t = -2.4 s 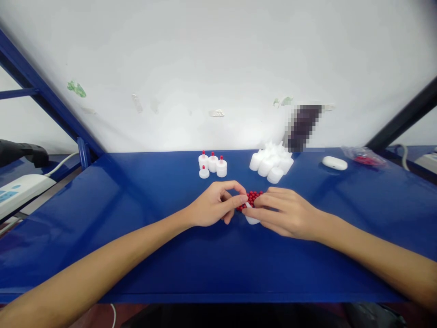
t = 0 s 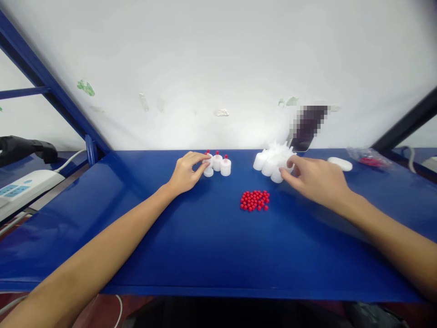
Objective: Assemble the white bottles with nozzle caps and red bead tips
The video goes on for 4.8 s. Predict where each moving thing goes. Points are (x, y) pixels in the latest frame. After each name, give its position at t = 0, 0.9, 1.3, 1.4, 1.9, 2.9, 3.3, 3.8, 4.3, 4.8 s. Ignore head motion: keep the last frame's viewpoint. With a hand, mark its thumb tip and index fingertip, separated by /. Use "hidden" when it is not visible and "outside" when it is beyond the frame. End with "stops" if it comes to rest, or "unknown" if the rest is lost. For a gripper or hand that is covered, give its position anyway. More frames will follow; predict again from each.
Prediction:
short white nozzle cap: (278, 175) (273, 175) (276, 172) (276, 174) (280, 189) (272, 202) (268, 206) (268, 221) (270, 222) (271, 226)
red bead tip: hidden hidden hidden hidden hidden (255, 192) (262, 191) (268, 206) hidden hidden
left hand: (209, 163)/(212, 159) (230, 181)/(216, 192) (245, 207)/(241, 206) (243, 211)/(243, 208) (244, 210)/(237, 210) (256, 191)/(254, 194) (263, 210)/(265, 196) (265, 233)/(273, 210) (267, 227)/(268, 206) (267, 230)/(261, 212)
right hand: (283, 170)/(290, 171) (280, 175)/(274, 170) (273, 179)/(268, 174) (274, 180)/(267, 175) (271, 187)/(265, 187) (271, 213)/(258, 191) (263, 211)/(252, 181) (263, 220)/(254, 190) (270, 220)/(257, 189) (272, 223)/(254, 202)

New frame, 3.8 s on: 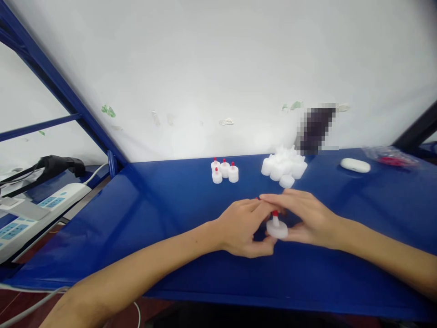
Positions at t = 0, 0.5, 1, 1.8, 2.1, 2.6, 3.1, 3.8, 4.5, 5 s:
short white nozzle cap: (277, 228) (278, 228) (280, 233) (201, 158) (208, 166) (214, 166) stops
red bead tip: (275, 213) hidden hidden hidden hidden (212, 160) stops
left hand: (274, 240)/(281, 217) (276, 234)/(276, 213) (276, 237)/(270, 218) (193, 154)/(196, 169) (202, 159)/(197, 169) (213, 166)/(214, 165) (216, 169)/(217, 166) (220, 179)/(225, 181) (247, 210)/(253, 208) (249, 213)/(245, 211)
right hand: (272, 227)/(260, 198) (279, 227)/(262, 197) (281, 230)/(261, 209) (293, 182)/(287, 183) (293, 175)/(294, 175) (288, 179)/(287, 173) (288, 179)/(286, 174) (289, 178)/(288, 176) (289, 183)/(282, 177) (283, 189)/(278, 186)

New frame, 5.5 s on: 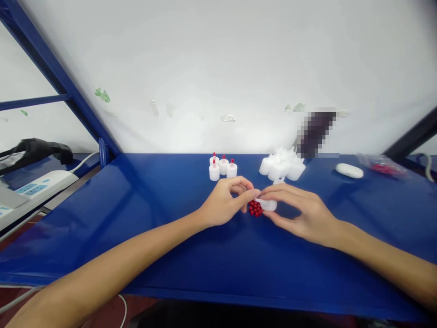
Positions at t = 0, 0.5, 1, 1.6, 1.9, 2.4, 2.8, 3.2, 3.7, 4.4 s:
short white nozzle cap: (267, 203) (271, 211) (270, 222) (271, 232) (273, 234) (273, 235) (234, 187) (226, 181) stops
red bead tip: (256, 196) (263, 200) (267, 208) (272, 218) hidden hidden hidden hidden hidden (226, 174)
left hand: (261, 192)/(253, 196) (263, 201)/(261, 202) (271, 231)/(260, 213) (262, 234)/(269, 220) (271, 240)/(270, 216) (273, 243)/(266, 221) (240, 196)/(222, 188) (223, 187)/(221, 175) (221, 186)/(227, 174) (246, 205)/(252, 203)
right hand: (269, 210)/(261, 200) (267, 221)/(265, 211) (271, 231)/(266, 224) (278, 230)/(269, 219) (282, 232)/(271, 218) (278, 231)/(279, 232) (284, 189)/(282, 184) (283, 182)/(284, 179) (285, 182)/(283, 179) (282, 184)/(278, 179)

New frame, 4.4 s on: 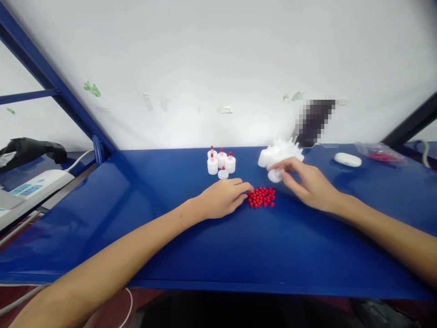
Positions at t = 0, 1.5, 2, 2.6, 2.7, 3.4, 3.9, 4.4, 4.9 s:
white nozzle cap: (275, 174) (287, 202) (286, 203) (289, 217) (287, 217) (265, 196) (224, 164) stops
red bead tip: hidden (267, 194) (268, 196) hidden hidden hidden (221, 158) (223, 162) (224, 162)
left hand: (246, 197)/(251, 195) (272, 200)/(266, 195) (271, 199)/(269, 196) (274, 214)/(262, 221) (271, 212)/(262, 220) (250, 193)/(245, 195) (219, 163)/(220, 159) (221, 165)/(227, 155) (218, 132)/(225, 136)
right hand: (281, 175)/(277, 171) (273, 204)/(276, 204) (272, 202)/(278, 206) (272, 209)/(282, 218) (271, 209)/(283, 218) (267, 193)/(263, 199) (288, 159)/(286, 148) (285, 164)/(280, 155) (277, 164)/(276, 158)

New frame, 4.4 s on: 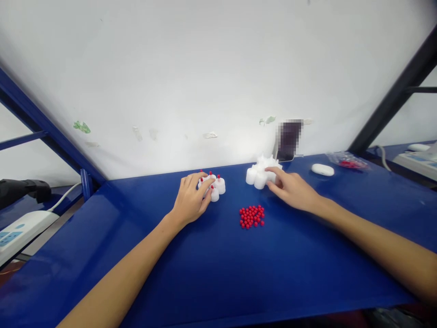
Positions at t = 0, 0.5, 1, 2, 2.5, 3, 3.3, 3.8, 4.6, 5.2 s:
white nozzle cap: (259, 180) (259, 180) (261, 181) (251, 200) (259, 207) (259, 217) (259, 217) (262, 219) (258, 217) (268, 233)
red bead tip: hidden hidden hidden hidden hidden (239, 207) (243, 215) (245, 214) (246, 217) (254, 234)
left hand: (211, 190)/(216, 180) (205, 162)/(211, 164) (234, 223)/(242, 221) (239, 209)/(221, 220) (239, 198)/(236, 204) (239, 209)/(237, 209) (247, 221)/(242, 218) (247, 219)/(243, 215) (245, 219)/(245, 216) (255, 238)/(257, 239)
right hand: (270, 182)/(265, 173) (262, 183)/(261, 176) (259, 188)/(261, 178) (253, 207)/(242, 199) (261, 213)/(252, 204) (260, 223)/(252, 213) (260, 223)/(252, 214) (263, 227)/(254, 219) (253, 223)/(244, 206) (255, 232)/(264, 232)

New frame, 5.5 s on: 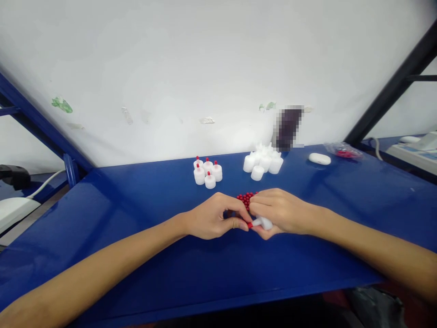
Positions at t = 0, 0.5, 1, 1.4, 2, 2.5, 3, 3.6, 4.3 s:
white nozzle cap: (264, 222) (209, 173) (207, 172) (208, 174) stops
white nozzle cap: hidden hidden hidden (265, 165) (265, 166) (268, 171) (266, 180) (258, 195) (257, 196)
red bead tip: (250, 225) (223, 189) (206, 166) (207, 167) stops
left hand: (252, 227)/(251, 228) (219, 170)/(214, 178) (211, 168)/(207, 169) (231, 194)/(230, 198) (243, 214)/(240, 214) (238, 215)/(235, 219) (244, 217)/(240, 214) (241, 214)/(239, 215) (241, 213)/(239, 214)
right hand: (252, 220)/(262, 221) (253, 184)/(248, 166) (258, 178)/(254, 164) (261, 170)/(258, 167) (262, 168)/(259, 167) (269, 167)/(265, 171) (253, 181)/(260, 184) (252, 196)/(246, 192) (251, 196)/(251, 203)

